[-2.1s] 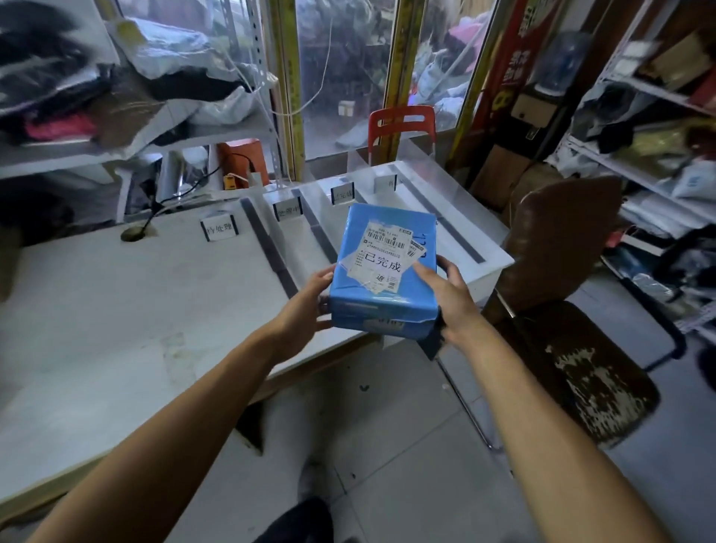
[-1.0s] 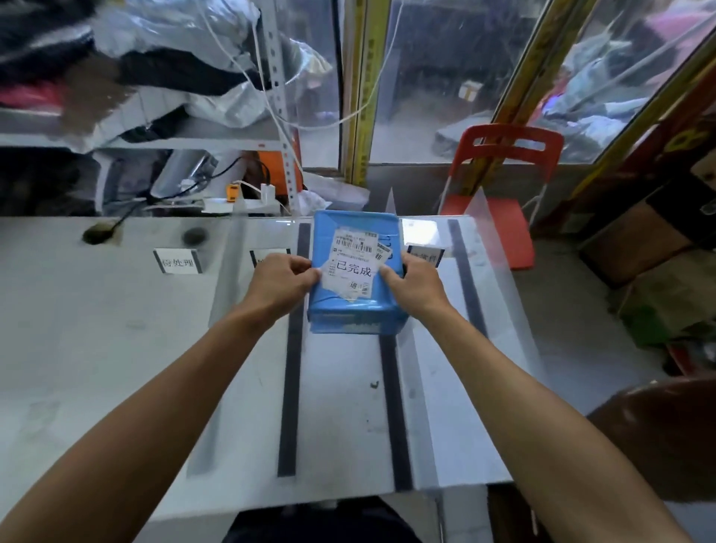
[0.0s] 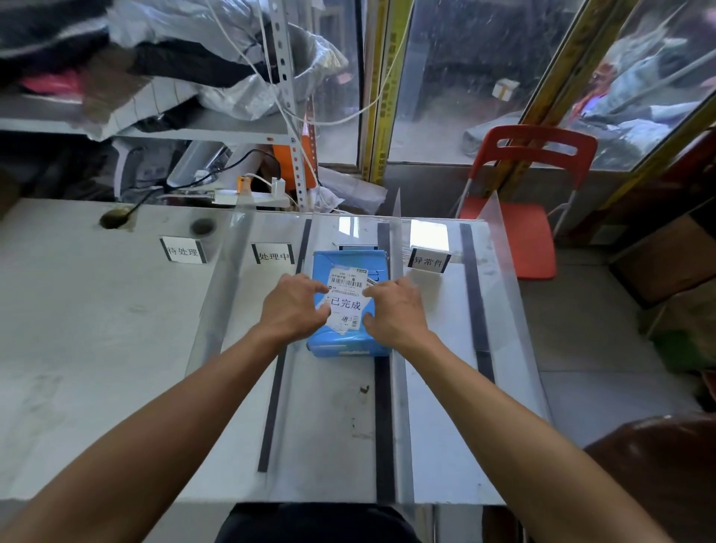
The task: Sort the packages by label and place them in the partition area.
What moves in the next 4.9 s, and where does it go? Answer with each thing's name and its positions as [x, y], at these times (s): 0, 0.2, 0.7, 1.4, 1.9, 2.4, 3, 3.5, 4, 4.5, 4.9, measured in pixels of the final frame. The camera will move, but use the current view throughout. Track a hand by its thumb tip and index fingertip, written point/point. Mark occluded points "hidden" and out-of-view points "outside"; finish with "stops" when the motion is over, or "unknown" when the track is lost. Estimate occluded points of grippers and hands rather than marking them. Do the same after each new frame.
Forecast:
left hand: [331, 301]/[326, 283] [328, 303]/[322, 289] outside outside outside outside unknown
right hand: [367, 308]/[364, 284] [353, 309]/[352, 292] [72, 314]/[79, 300] outside outside outside outside outside outside outside outside

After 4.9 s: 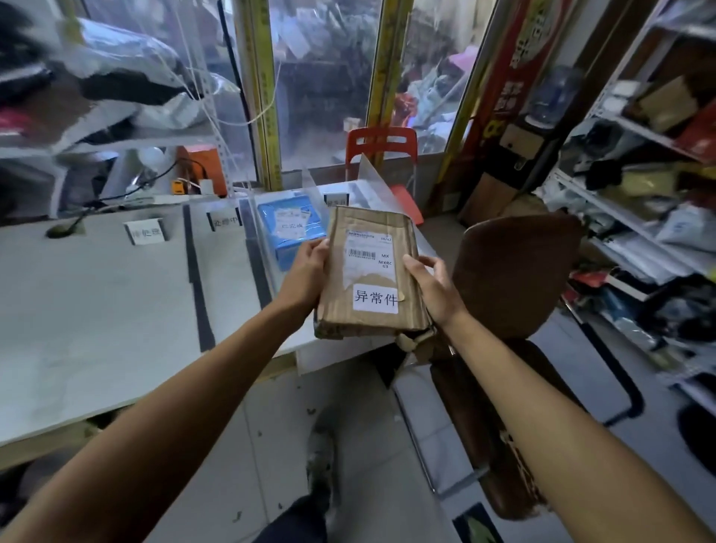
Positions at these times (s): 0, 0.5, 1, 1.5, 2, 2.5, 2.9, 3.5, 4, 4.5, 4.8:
flat cardboard box with torn corner: [373, 273] [382, 216] [364, 199] [358, 212] [357, 223] [348, 217] stops
left hand: [334, 234]/[338, 248] [349, 188]/[348, 192] [345, 183]/[335, 183] [345, 198]/[330, 194] [349, 211]/[339, 206] [246, 211]/[244, 197] outside outside outside outside outside
right hand: [404, 258]/[413, 262] [401, 193]/[408, 195] [375, 180]/[383, 170] [369, 200]/[369, 190] [373, 214]/[367, 205] [284, 195]/[271, 188] [49, 312]/[51, 301] outside outside outside outside

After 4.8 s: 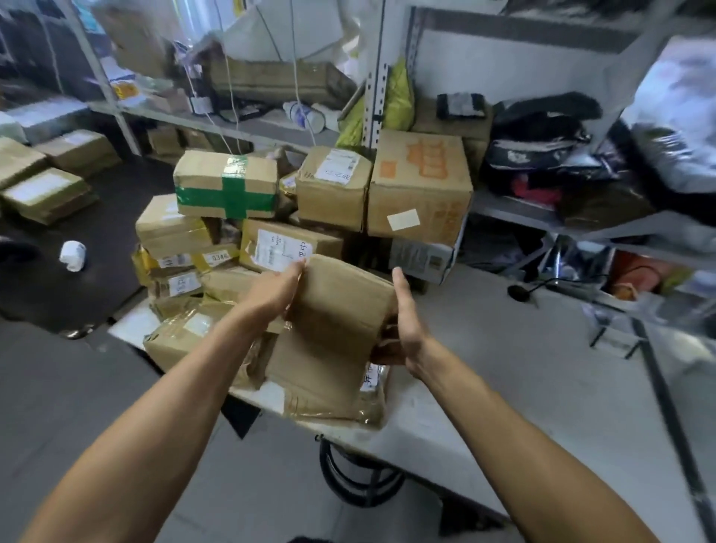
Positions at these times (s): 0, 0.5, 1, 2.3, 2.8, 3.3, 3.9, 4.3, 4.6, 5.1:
thick cardboard box with three white labels: [331, 331] [364, 263] [372, 307] outside outside outside outside outside outside outside
left hand: [303, 253]/[302, 285] [260, 157]/[291, 187] [338, 245]/[340, 254] outside/[703, 487] outside outside outside outside outside outside
right hand: [395, 266]/[362, 309] [441, 201]/[411, 230] [423, 287]/[431, 267] outside outside outside outside outside outside outside

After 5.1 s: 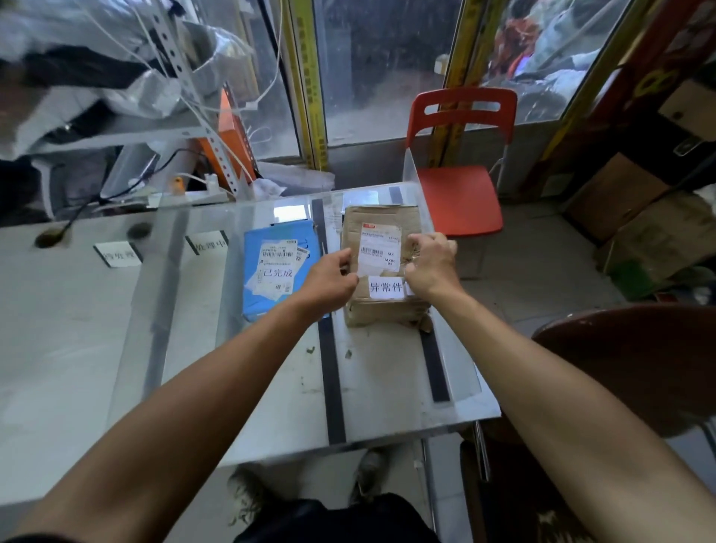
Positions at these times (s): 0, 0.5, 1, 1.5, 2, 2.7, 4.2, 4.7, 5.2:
left hand: [357, 276]/[362, 254] [113, 298]/[123, 261] outside outside outside outside outside outside outside/[20, 375]
right hand: [414, 263]/[407, 244] [170, 269]/[177, 250] outside outside outside outside outside outside outside/[81, 448]

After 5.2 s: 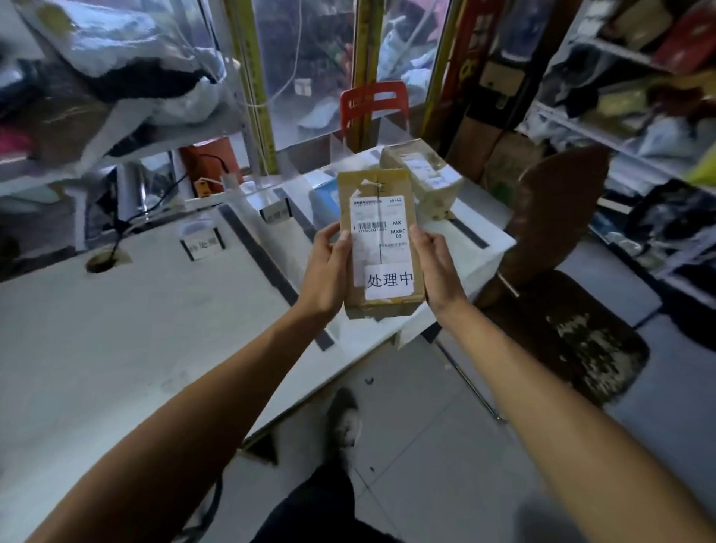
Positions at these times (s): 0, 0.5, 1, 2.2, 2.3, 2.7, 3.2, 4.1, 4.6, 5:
narrow box with yellow tape: [380, 242] [355, 202] [302, 202] [304, 224] [303, 223] [309, 226] stops
tape-wrapped box with blue-marked label: outside outside outside outside outside outside outside outside outside [15, 486]
left hand: [346, 232]/[345, 225] [332, 196]/[328, 197] [279, 194]/[291, 194] [305, 223]/[300, 215] [301, 217]/[296, 211] [144, 284]/[143, 272] outside outside outside outside
right hand: [408, 228]/[408, 241] [379, 180]/[377, 192] [311, 211]/[315, 190] [316, 235]/[314, 228] [312, 229]/[309, 222] [182, 264]/[180, 258] outside outside outside outside/[8, 433]

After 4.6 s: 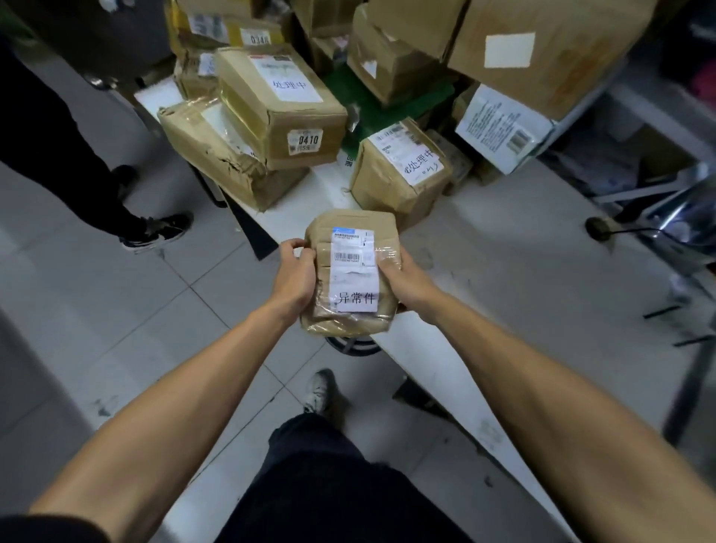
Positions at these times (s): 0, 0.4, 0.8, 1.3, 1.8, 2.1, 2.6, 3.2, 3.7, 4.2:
tape-wrapped box with blue-marked label: [351, 272] [495, 347] outside outside outside outside outside outside outside hidden
left hand: [310, 249]/[306, 243] [455, 307]/[450, 295] outside outside outside outside outside outside outside outside/[541, 537]
right hand: [377, 250]/[378, 241] [543, 339]/[533, 322] outside outside outside outside outside outside outside outside/[666, 517]

